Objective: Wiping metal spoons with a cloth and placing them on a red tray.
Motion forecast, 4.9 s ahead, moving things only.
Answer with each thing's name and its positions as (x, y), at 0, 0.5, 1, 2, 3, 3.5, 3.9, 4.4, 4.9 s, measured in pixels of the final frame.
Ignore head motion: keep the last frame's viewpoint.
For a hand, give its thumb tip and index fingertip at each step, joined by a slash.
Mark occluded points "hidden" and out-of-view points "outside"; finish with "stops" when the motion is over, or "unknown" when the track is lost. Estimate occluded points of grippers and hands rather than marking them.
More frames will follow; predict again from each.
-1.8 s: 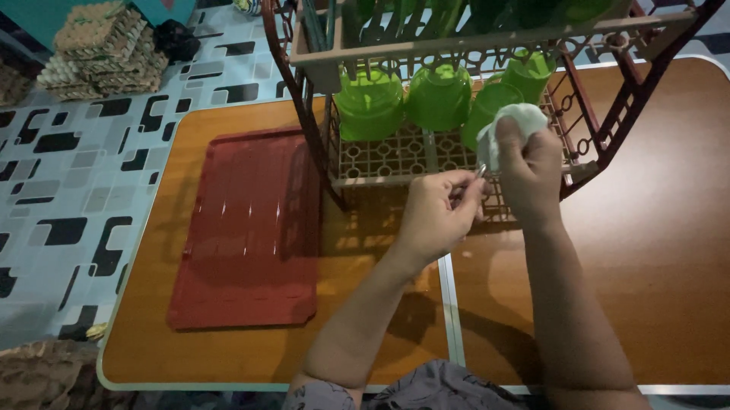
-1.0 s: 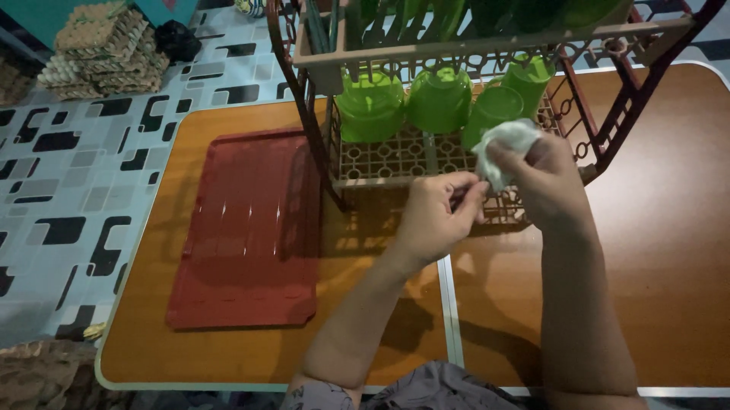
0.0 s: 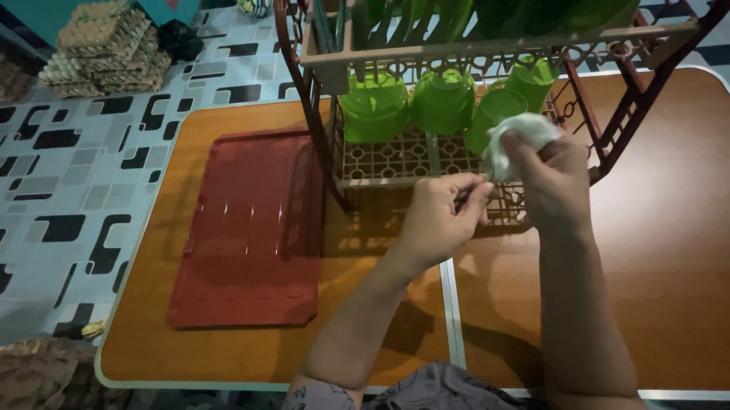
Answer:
white cloth: (518, 141) (525, 137) (523, 135) (515, 138) (497, 152) (499, 151) stops
right hand: (497, 133)/(493, 140) (514, 129)/(505, 144) (511, 128)/(507, 136) (496, 131)/(492, 141) (477, 153)/(479, 158) (481, 154)/(484, 157) (478, 154)/(481, 163) (481, 151)/(485, 155) (480, 144)/(481, 151)

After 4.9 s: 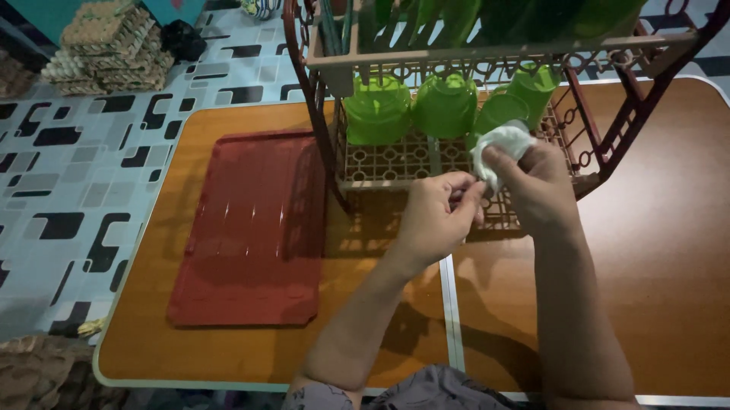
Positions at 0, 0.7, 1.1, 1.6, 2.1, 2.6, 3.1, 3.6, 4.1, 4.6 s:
white cloth: (501, 151) (517, 142) (527, 140) (523, 140) (524, 140) (523, 139) (517, 140) (511, 147) (504, 155) (506, 155)
right hand: (481, 150)/(482, 157) (506, 136)/(501, 144) (516, 130)/(513, 136) (505, 131)/(503, 138) (510, 133)/(505, 138) (506, 133)/(502, 139) (500, 134)/(497, 143) (490, 152)/(492, 148) (484, 157)/(487, 162) (483, 158)/(487, 162)

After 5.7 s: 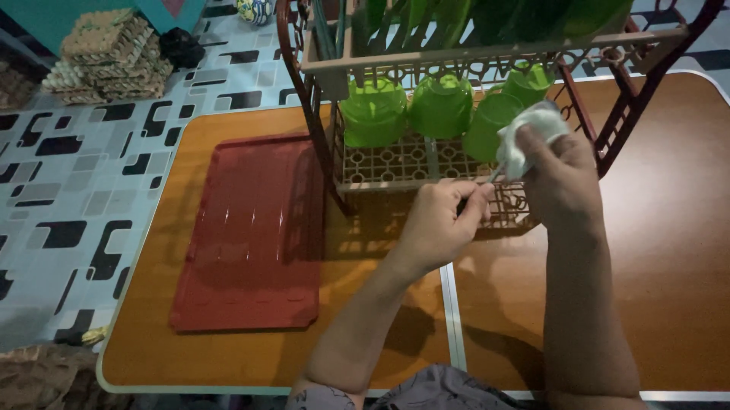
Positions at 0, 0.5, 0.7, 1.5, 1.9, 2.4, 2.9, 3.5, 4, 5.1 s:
metal spoon: (494, 175) (495, 174) (499, 177) (496, 163) (503, 172) (505, 170) (511, 165) (442, 172) (428, 155) (403, 138)
white cloth: (529, 138) (536, 135) (542, 131) (506, 152) (533, 136) (522, 144) (521, 147) (457, 203) (454, 206) (498, 161)
left hand: (491, 189)/(488, 218) (491, 189)/(486, 222) (496, 189)/(487, 225) (491, 190)/(483, 218) (498, 193)/(499, 215) (497, 191)/(498, 214) (502, 196)/(495, 224) (433, 147)/(454, 159) (429, 146)/(440, 143) (403, 146)/(419, 146)
right hand: (526, 131)/(519, 122) (525, 131)/(519, 136) (534, 123)/(524, 131) (506, 149)/(495, 162) (530, 132)/(522, 131) (518, 140)/(511, 141) (513, 142)/(511, 144) (448, 215)/(443, 218) (440, 215)/(440, 222) (486, 161)/(477, 164)

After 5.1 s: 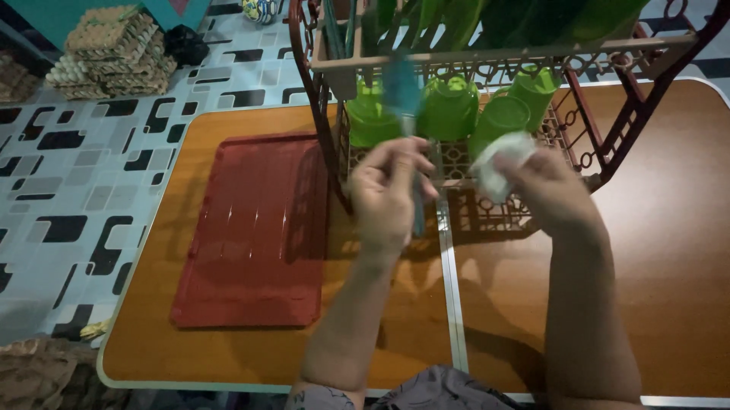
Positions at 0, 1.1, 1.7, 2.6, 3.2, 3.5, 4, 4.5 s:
metal spoon: (408, 139) (494, 182) (487, 183) (491, 178) stops
white cloth: (502, 163) (520, 147) (510, 162) (521, 154) (519, 158) (537, 144) (533, 144) (529, 147)
left hand: (409, 147)/(424, 147) (500, 189)/(502, 202) (489, 190)/(490, 206) (492, 182)/(496, 196) (493, 185)/(493, 204) stops
right hand: (490, 163)/(481, 166) (506, 137)/(499, 150) (490, 164)/(495, 160) (494, 151)/(499, 150) (490, 158)/(495, 161) (517, 130)/(518, 143) (504, 135)/(502, 145) (500, 139)/(496, 153)

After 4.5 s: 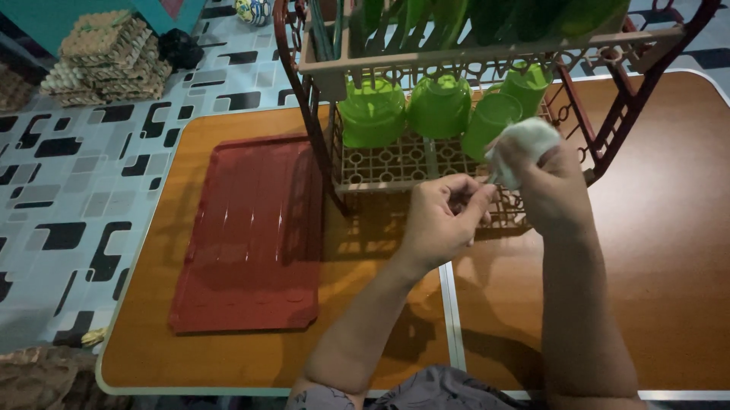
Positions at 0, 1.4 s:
white cloth: (522, 146) (543, 140)
right hand: (493, 138)/(490, 152) (512, 133)/(518, 142)

